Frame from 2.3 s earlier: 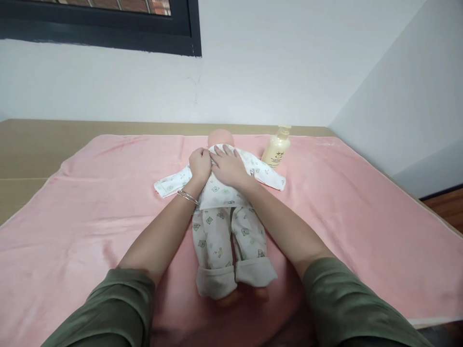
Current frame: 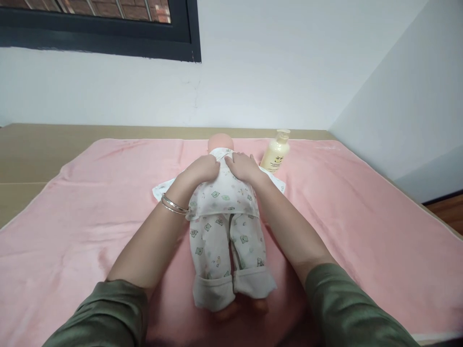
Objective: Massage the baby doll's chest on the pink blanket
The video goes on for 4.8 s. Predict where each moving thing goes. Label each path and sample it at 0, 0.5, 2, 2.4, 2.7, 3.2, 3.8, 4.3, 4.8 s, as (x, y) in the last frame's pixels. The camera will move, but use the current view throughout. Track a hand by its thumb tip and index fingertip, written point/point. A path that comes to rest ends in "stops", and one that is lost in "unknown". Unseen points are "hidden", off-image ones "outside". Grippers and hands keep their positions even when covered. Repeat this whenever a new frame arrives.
right hand: (227, 156)/(230, 160) (224, 158)/(229, 160) (223, 158)/(232, 153) (222, 160)/(234, 151) (220, 163)/(234, 150) (220, 159)/(226, 155) (226, 159)/(228, 159) (225, 166)/(228, 162) (224, 163)/(227, 166)

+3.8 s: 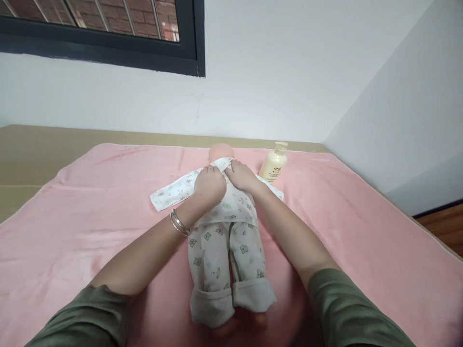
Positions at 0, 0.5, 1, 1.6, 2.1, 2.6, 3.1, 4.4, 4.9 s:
left hand: (220, 175)/(217, 173) (216, 166)/(213, 172) (218, 170)/(217, 175) (219, 175)/(219, 179) (218, 168)/(214, 173) stops

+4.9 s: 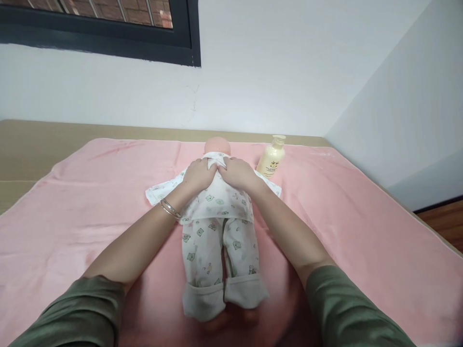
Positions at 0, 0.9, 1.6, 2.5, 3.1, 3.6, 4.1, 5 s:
left hand: (214, 162)/(210, 163) (214, 161)/(210, 164) (214, 162)/(211, 167) (207, 158)/(211, 167) (203, 158)/(210, 166) (203, 158)/(209, 166) (210, 161)/(211, 164) (256, 146)/(257, 140)
right hand: (218, 164)/(223, 164) (218, 163)/(224, 164) (219, 164)/(223, 167) (219, 152)/(217, 152) (217, 161)/(217, 145) (213, 166)/(213, 156) (214, 167)/(213, 160) (261, 137)/(251, 141)

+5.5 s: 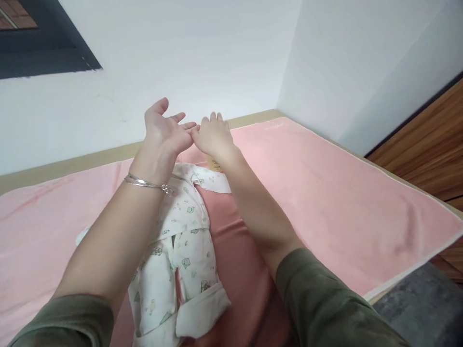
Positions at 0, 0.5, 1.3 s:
right hand: (195, 126)/(201, 115) (185, 141)/(191, 128) (186, 128)/(197, 132)

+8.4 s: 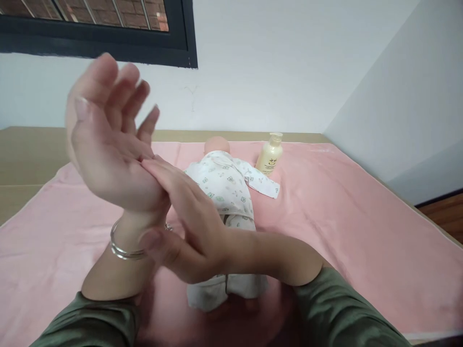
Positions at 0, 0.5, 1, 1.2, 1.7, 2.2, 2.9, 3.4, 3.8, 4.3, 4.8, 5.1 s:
left hand: (83, 107)/(117, 63) (206, 150)/(210, 150) (205, 166)/(206, 167) (203, 163)/(206, 167) (198, 160)/(204, 165) (198, 161)/(203, 165) (199, 162)/(204, 165) (198, 161)/(204, 164) (199, 162)/(203, 165) (199, 162)/(203, 166) (214, 161)/(209, 153) (214, 163)/(213, 161)
right hand: (134, 234)/(139, 148) (209, 151)/(195, 147) (209, 166)/(204, 161) (211, 169)/(200, 162) (216, 165)/(219, 153) (216, 163)/(216, 152) (215, 166)/(222, 153) (217, 161)/(221, 151) (201, 181)/(200, 165) (209, 175)/(213, 158) (219, 158)/(231, 151) (219, 161)/(228, 160)

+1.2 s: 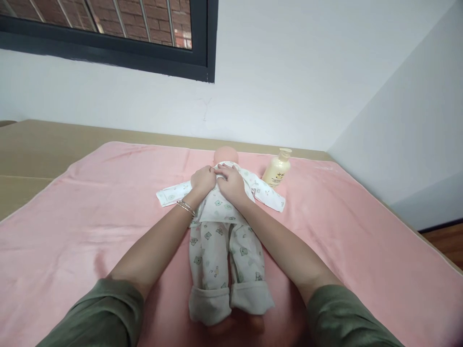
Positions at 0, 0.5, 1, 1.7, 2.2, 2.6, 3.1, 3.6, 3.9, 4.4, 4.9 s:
left hand: (211, 170)/(213, 174) (208, 168)/(213, 173) (208, 168)/(212, 173) (208, 170)/(212, 173) (207, 169)/(212, 172) (208, 169)/(211, 173) (208, 170)/(212, 174) (223, 170)/(218, 161) (224, 172)/(222, 170) (226, 179)/(226, 178) (225, 173)/(223, 178)
right hand: (220, 177)/(210, 170) (225, 175)/(229, 163) (225, 173)/(225, 162) (224, 175)/(232, 163) (227, 171)/(230, 161) (210, 189)/(210, 173) (218, 184)/(222, 167) (228, 168)/(240, 161) (228, 171)/(236, 170) (230, 169)/(232, 174) (231, 169)/(234, 176)

